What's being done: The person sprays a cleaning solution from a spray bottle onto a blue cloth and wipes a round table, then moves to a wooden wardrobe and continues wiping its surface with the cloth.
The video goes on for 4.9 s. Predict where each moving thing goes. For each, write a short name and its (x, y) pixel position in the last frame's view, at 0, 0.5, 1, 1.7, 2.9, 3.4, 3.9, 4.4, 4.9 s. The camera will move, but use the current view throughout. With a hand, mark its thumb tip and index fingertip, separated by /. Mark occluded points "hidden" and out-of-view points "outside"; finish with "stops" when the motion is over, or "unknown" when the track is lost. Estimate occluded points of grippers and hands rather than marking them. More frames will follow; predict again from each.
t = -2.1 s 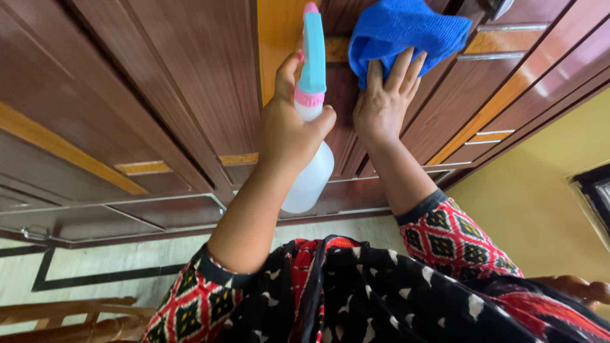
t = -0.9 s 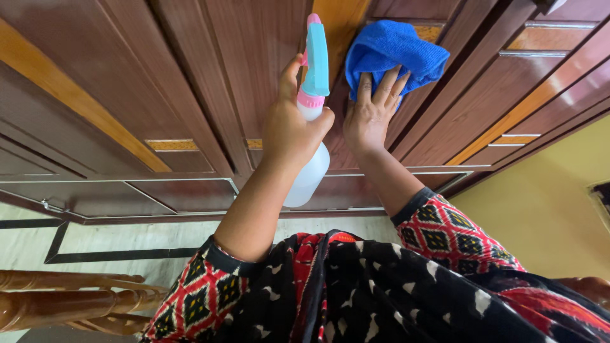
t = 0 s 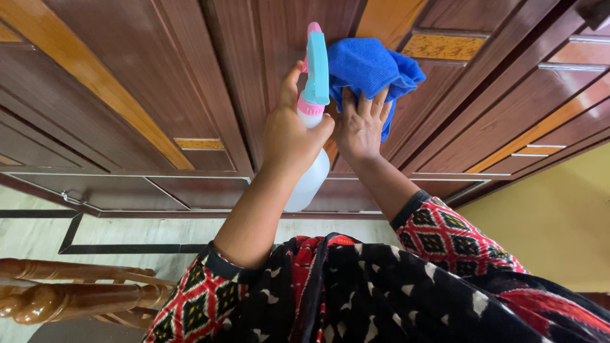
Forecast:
white spray bottle with blue and pink nozzle: (310, 126) (288, 127) (272, 128) (256, 127) (282, 128) (308, 129) (338, 132) (362, 133) (384, 139)
blue cloth: (372, 73) (349, 73) (311, 74) (288, 81) (335, 97) (366, 97) (395, 95) (417, 96) (437, 97)
left hand: (327, 118)/(296, 61) (303, 119)/(271, 63) (290, 116)/(254, 63) (275, 119)/(234, 65) (299, 119)/(265, 63) (325, 121)/(293, 66) (355, 122)/(325, 66) (379, 127)/(352, 70) (403, 130)/(378, 75)
right hand: (338, 114)/(347, 85) (319, 114)/(324, 85) (286, 119)/(284, 85) (276, 137)/(264, 101) (324, 131)/(310, 116) (353, 128)/(341, 115) (384, 126)/(373, 112) (408, 125)/(396, 110) (427, 126)/(419, 112)

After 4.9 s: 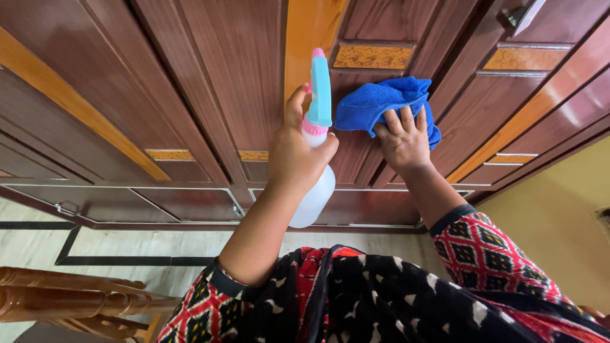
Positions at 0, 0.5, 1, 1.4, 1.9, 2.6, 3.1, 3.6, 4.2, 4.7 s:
white spray bottle with blue and pink nozzle: (314, 144) (322, 150) (319, 151) (305, 148) (275, 151) (240, 151) (213, 151) (189, 157) (184, 167) (191, 179)
blue cloth: (389, 106) (396, 109) (392, 112) (383, 114) (345, 118) (311, 118) (281, 116) (259, 121) (256, 122) (258, 128)
left hand: (331, 135)/(302, 83) (339, 140)/(310, 89) (335, 144)/(311, 93) (321, 142)/(297, 87) (292, 143)/(267, 91) (255, 144)/(225, 94) (226, 146)/(195, 95) (206, 148)/(167, 100) (200, 158)/(163, 113) (208, 169)/(174, 127)
right hand: (382, 134)/(373, 121) (389, 140)/(379, 121) (370, 144)/(370, 121) (360, 147)/(361, 122) (322, 151)/(323, 127) (292, 151)/(291, 131) (270, 149)/(261, 128) (249, 153)/(240, 131) (255, 157)/(240, 133) (253, 164)/(236, 144)

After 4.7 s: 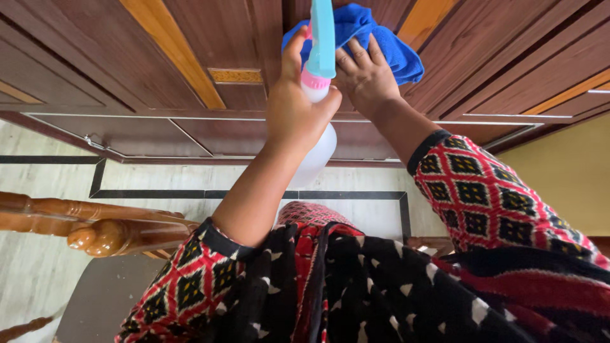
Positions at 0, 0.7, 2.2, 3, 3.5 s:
white spray bottle with blue and pink nozzle: (315, 98) (352, 93) (411, 93) (435, 95) (429, 97)
blue cloth: (353, 38) (369, 55) (451, 58) (486, 71) (478, 81)
left hand: (333, 87)/(301, 26) (368, 80)/(339, 27) (427, 83)/(411, 26) (447, 86)/(436, 31) (441, 89)/(427, 36)
right hand: (340, 85)/(323, 60) (359, 92)/(341, 71) (438, 90)/(423, 76) (467, 104)/(468, 77) (438, 103)/(453, 80)

